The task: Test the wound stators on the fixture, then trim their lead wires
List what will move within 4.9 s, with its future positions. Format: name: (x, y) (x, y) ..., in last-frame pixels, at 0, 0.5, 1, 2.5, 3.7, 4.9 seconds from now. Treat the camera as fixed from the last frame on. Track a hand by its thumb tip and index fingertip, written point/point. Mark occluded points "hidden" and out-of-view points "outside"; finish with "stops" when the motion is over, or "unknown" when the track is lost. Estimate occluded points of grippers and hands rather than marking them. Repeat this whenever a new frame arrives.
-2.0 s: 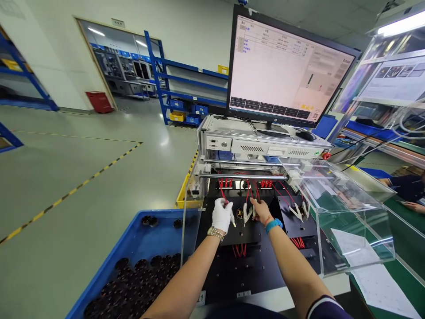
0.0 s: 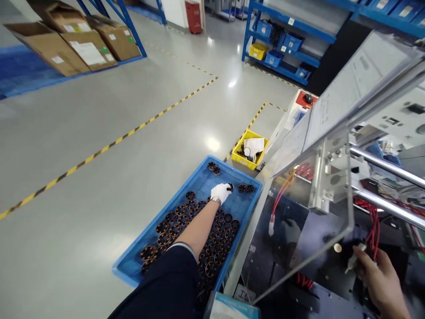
copper-wound stator: (230, 188) outside (347, 260) (345, 261) (345, 262) (353, 263)
white test clip with red lead: (272, 227) (272, 227) (272, 227) (272, 227) (272, 227) (290, 222)
white test clip with red lead: hidden hidden hidden (358, 256) (343, 248) (343, 248)
white test clip with red lead: hidden hidden hidden (374, 272) (359, 263) (357, 257)
left hand: (232, 191)/(231, 188) outside (347, 276)/(345, 260) (350, 275)/(347, 272) (347, 272)/(347, 272) (325, 251)/(311, 231)

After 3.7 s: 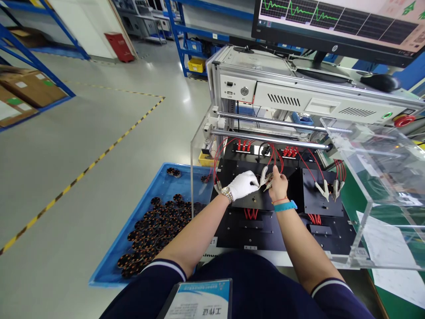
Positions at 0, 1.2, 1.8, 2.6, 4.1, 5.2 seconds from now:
clear acrylic sliding cover: (382, 188) (382, 188) (382, 188) (382, 188) (348, 217) (243, 196)
copper-wound stator: (255, 183) (257, 180) (257, 180) (255, 182) (332, 209) hidden
white test clip with red lead: (218, 187) (231, 180) (237, 182) (236, 180) (226, 177) (226, 177)
left hand: (257, 187)/(258, 188) (237, 179)/(231, 173) (245, 176)/(236, 178) (244, 176)/(236, 174) (303, 256)/(267, 225) (339, 189)/(312, 177)
right hand: (276, 165)/(277, 175) (280, 167)/(286, 168) (279, 172)/(286, 171) (255, 185)/(252, 186) outside (353, 183)/(346, 188)

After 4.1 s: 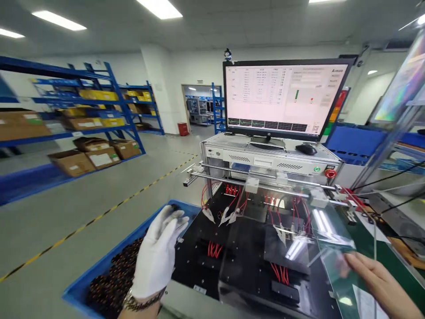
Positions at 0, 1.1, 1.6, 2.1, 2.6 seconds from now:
clear acrylic sliding cover: (279, 253) (193, 216) stops
left hand: (175, 221)/(171, 208) (285, 228)/(265, 216) (279, 223)/(267, 209) (290, 228)/(277, 211) (295, 226)/(288, 214)
right hand: (336, 256)/(337, 273) (307, 226)/(306, 234) unknown

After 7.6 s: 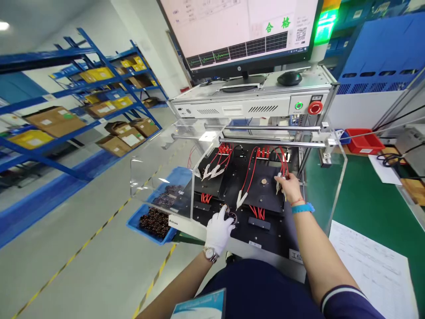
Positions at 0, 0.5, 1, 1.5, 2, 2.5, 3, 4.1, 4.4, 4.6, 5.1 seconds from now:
copper-wound stator: (224, 213) (264, 180) stops
white test clip with red lead: (241, 199) (241, 199) (241, 199) (241, 199) (241, 199) (241, 199) (241, 199) hidden hidden hidden (242, 185)
white test clip with red lead: (278, 183) (281, 179) (269, 171) (266, 173) (270, 175) (269, 174) (268, 175) (265, 179) stops
white test clip with red lead: (286, 187) (289, 182) (278, 177) (275, 175) (278, 181) (277, 181) (276, 181) (274, 182) (274, 182) (277, 184) (277, 184)
left hand: (235, 224)/(235, 220) (273, 182)/(267, 182) (260, 180)/(260, 178) (257, 185)/(259, 180) (260, 188)/(263, 187) (257, 186)/(261, 186) (262, 188)/(263, 189) (261, 186)/(262, 187) (261, 186)/(262, 187) (252, 188)/(253, 176) (247, 183)/(244, 178)
right hand: (275, 176)/(281, 177) (279, 174)/(285, 174) (270, 166)/(278, 167) (263, 172)/(271, 168) (269, 170)/(277, 171) (268, 170)/(276, 170) (267, 169)/(276, 172) (278, 168)/(281, 174) (277, 168)/(282, 174) (279, 169)/(286, 175) (279, 169)/(287, 172)

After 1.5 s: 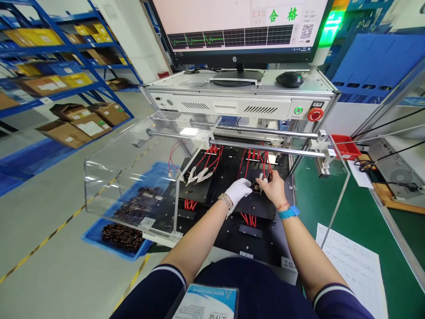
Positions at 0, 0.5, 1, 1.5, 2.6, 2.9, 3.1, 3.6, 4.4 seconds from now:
white test clip with red lead: (230, 209) (230, 209) (230, 209) (230, 209) hidden hidden hidden (234, 192) (239, 188)
white test clip with red lead: (270, 182) (273, 189) (272, 188) (271, 188) (268, 189) (268, 189) (271, 191) stops
left hand: (250, 192)/(252, 186) (254, 196)/(257, 195) (251, 194)/(254, 194) (256, 195)/(257, 196) (255, 193)/(256, 195) (254, 194)/(256, 194) (245, 195)/(246, 182) (240, 190)/(235, 184) (241, 182)/(236, 178)
right hand: (258, 179)/(266, 174) (264, 176)/(271, 177) (262, 177)/(271, 177) (262, 176)/(271, 178) (273, 175)/(275, 181) (272, 175)/(276, 181) (273, 175)/(280, 181) stops

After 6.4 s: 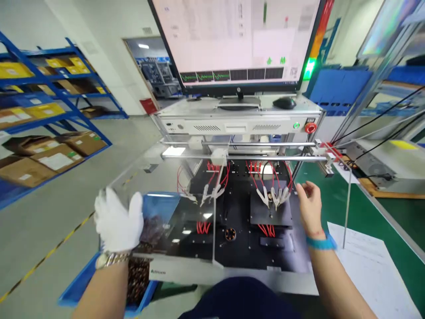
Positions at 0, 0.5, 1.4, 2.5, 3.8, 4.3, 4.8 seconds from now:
clear acrylic sliding cover: (166, 202) (169, 230) (213, 213) (177, 177) stops
copper-wound stator: hidden (196, 195) (196, 195) (185, 190) hidden hidden hidden
copper-wound stator: hidden hidden hidden (135, 196) (176, 202) (155, 207) (209, 195)
white test clip with red lead: (206, 194) (206, 194) (206, 194) (208, 186) hidden (212, 192) hidden
left hand: (143, 195)/(112, 183) (115, 212)/(130, 191) (175, 198)/(179, 195) (176, 191)/(184, 185) (168, 201)/(171, 201) (128, 202)/(128, 201) (201, 195)/(200, 195)
right hand: (300, 186)/(306, 182) (184, 222)/(195, 201) (224, 194)/(244, 184) (201, 182)/(208, 185) unknown

